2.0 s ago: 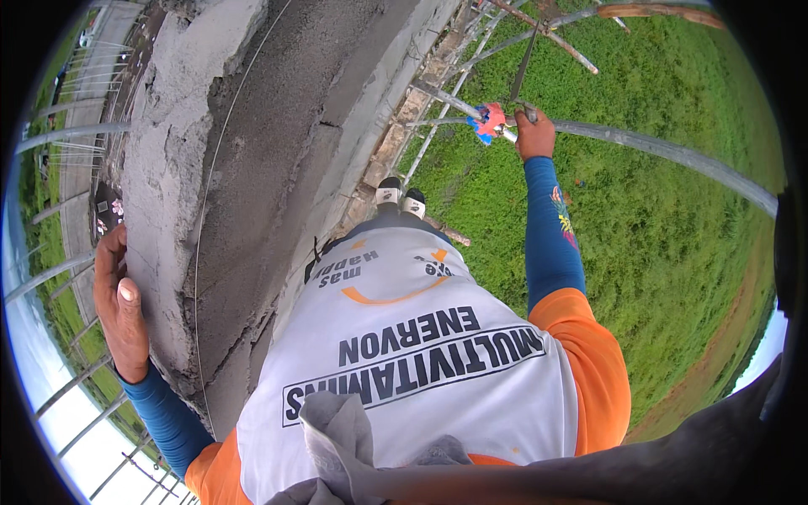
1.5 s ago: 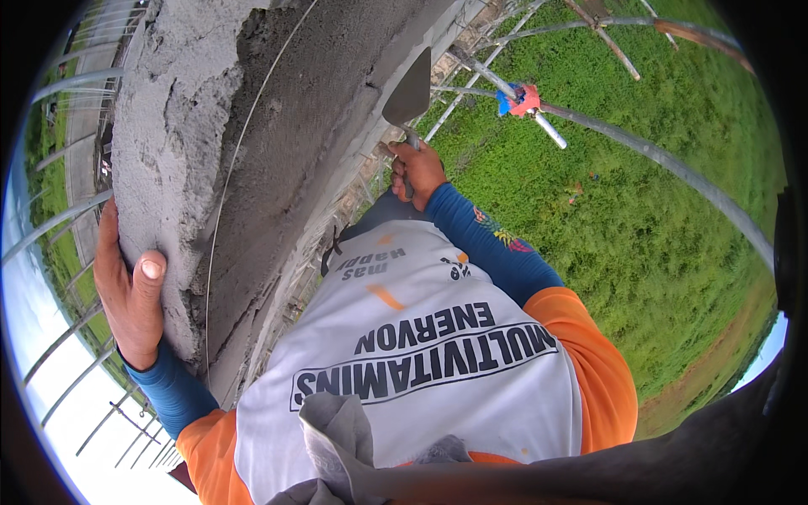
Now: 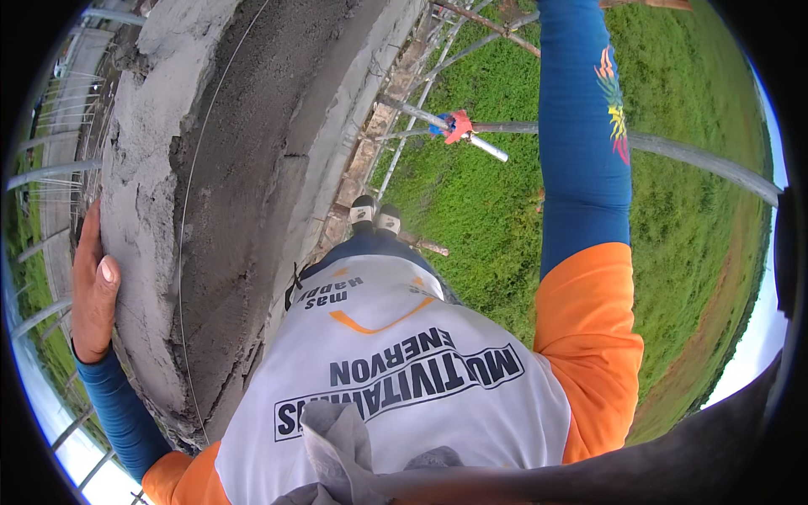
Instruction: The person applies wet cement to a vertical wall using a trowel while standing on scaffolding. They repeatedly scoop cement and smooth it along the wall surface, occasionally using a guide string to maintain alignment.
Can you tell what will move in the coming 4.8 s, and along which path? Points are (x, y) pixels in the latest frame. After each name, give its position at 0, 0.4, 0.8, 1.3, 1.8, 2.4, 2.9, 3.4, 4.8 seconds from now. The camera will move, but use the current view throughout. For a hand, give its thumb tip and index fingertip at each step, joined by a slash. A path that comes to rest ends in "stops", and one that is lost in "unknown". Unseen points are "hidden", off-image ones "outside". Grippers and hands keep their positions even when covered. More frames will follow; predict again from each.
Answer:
left hand: (119, 267)/(95, 211) (133, 252)/(109, 207) (139, 257)/(114, 213) (95, 245)/(122, 198) outside outside unknown

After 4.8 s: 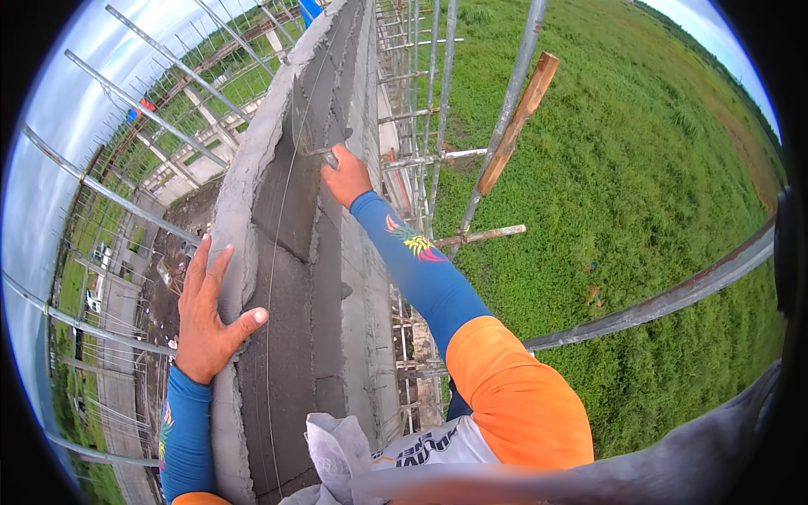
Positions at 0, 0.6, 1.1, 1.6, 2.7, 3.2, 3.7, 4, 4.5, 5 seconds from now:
steel masonry trowel: (304, 133) (351, 165) (394, 266) (382, 185) hidden hidden hidden hidden hidden (217, 99)
left hand: (260, 311)/(218, 251) (247, 301)/(212, 253) (240, 284)/(204, 250) (244, 286)/(209, 250) (238, 306)/(197, 265) unknown
right hand: (328, 166)/(336, 156) (372, 193)/(377, 188) (395, 277)/(400, 276) (369, 211)/(374, 209) (352, 196)/(357, 188) unknown

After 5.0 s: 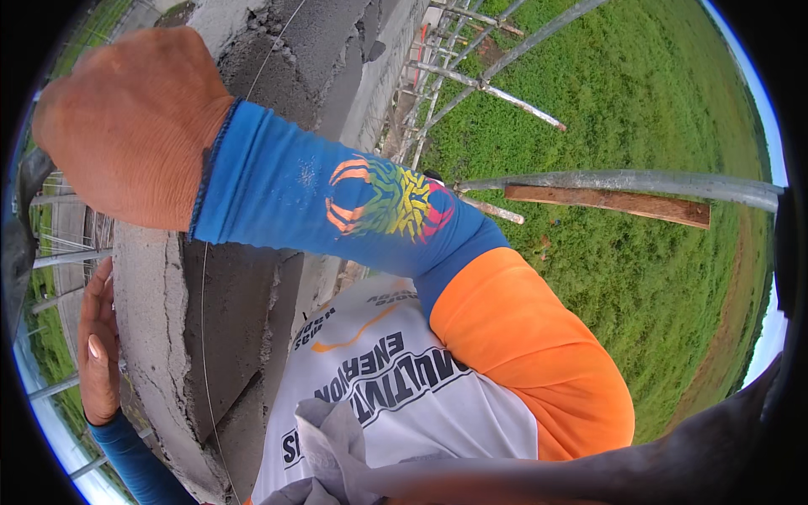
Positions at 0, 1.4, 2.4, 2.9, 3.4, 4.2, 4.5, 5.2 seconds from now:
steel masonry trowel: (25, 208) (363, 160) (350, 193) (457, 30) (459, 110) hidden hidden (539, 168)
right hand: (103, 125)/(113, 118) (376, 189)/(382, 192) (366, 210)/(365, 208) (429, 78)/(436, 77) (470, 132)/(475, 128) (569, 186)/(568, 185) (566, 186)/(566, 184) (562, 193)/(561, 195)

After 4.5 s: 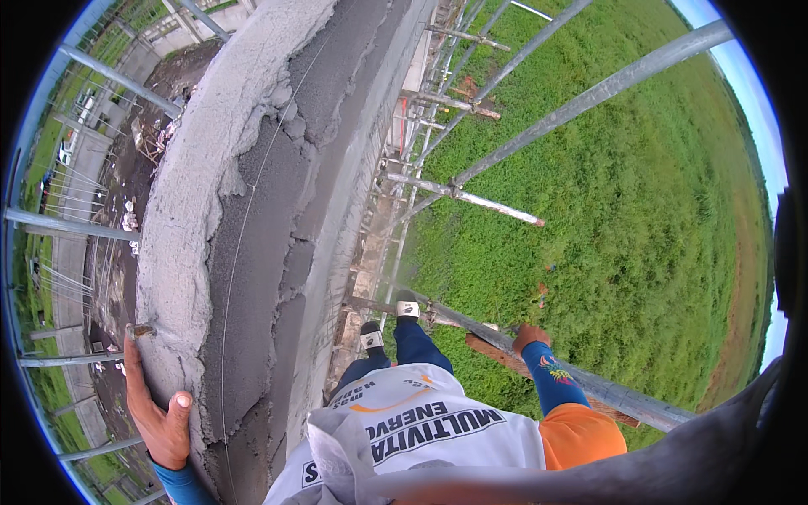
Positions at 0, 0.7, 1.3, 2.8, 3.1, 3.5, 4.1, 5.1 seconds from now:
steel masonry trowel: hidden (497, 320) (513, 254) (632, 52) (617, 43) (615, 42) outside outside
left hand: (185, 397)/(127, 339) (150, 112)/(137, 85) (282, 66)/(238, 23) (272, 83)/(236, 30) (291, 72)/(242, 24) outside outside outside
right hand: (521, 341)/(524, 334) (518, 346)/(518, 343) (532, 282)/(533, 277) (652, 62)/(653, 49) (653, 70)/(654, 58) (653, 73)/(653, 63) outside outside

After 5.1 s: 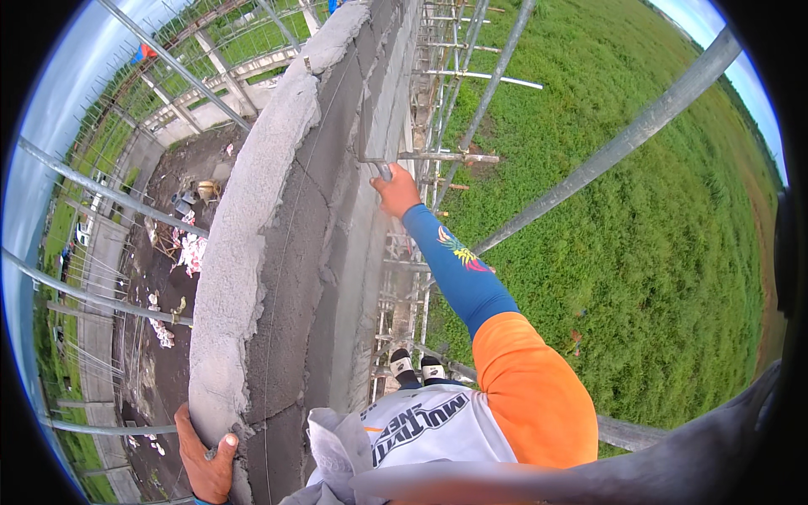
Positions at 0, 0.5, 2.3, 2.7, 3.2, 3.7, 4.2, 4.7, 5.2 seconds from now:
steel masonry trowel: (365, 145) (374, 44) (395, 15) (399, 13) (385, 39) (387, 14) outside (386, 13) hidden
left hand: (230, 432)/(183, 399) (228, 429)/(184, 395) (226, 451)/(188, 427) (241, 459)/(195, 414) (237, 455)/(193, 413) (230, 438)/(190, 414) (230, 440)/(189, 414) (226, 436)/(191, 410) (215, 432)/(181, 411)
right hand: (372, 178)/(380, 177) (375, 62)/(389, 65) (388, 25)/(406, 17) (388, 34)/(405, 26) (383, 52)/(396, 44) (359, 49)/(371, 49) (400, 29)/(413, 33) (380, 47)/(390, 42) unknown

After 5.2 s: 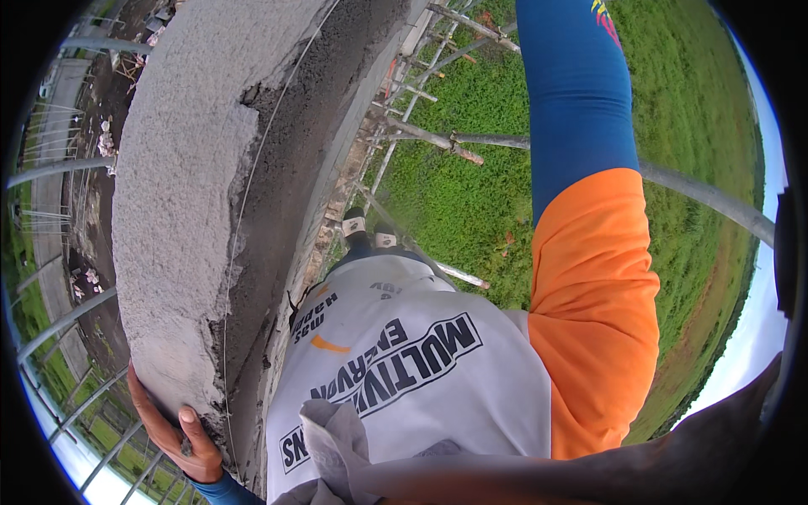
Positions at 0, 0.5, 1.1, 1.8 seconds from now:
left hand: (181, 405)/(128, 366) (179, 404)/(129, 362) (186, 405)/(135, 365) (240, 344)/(67, 259)

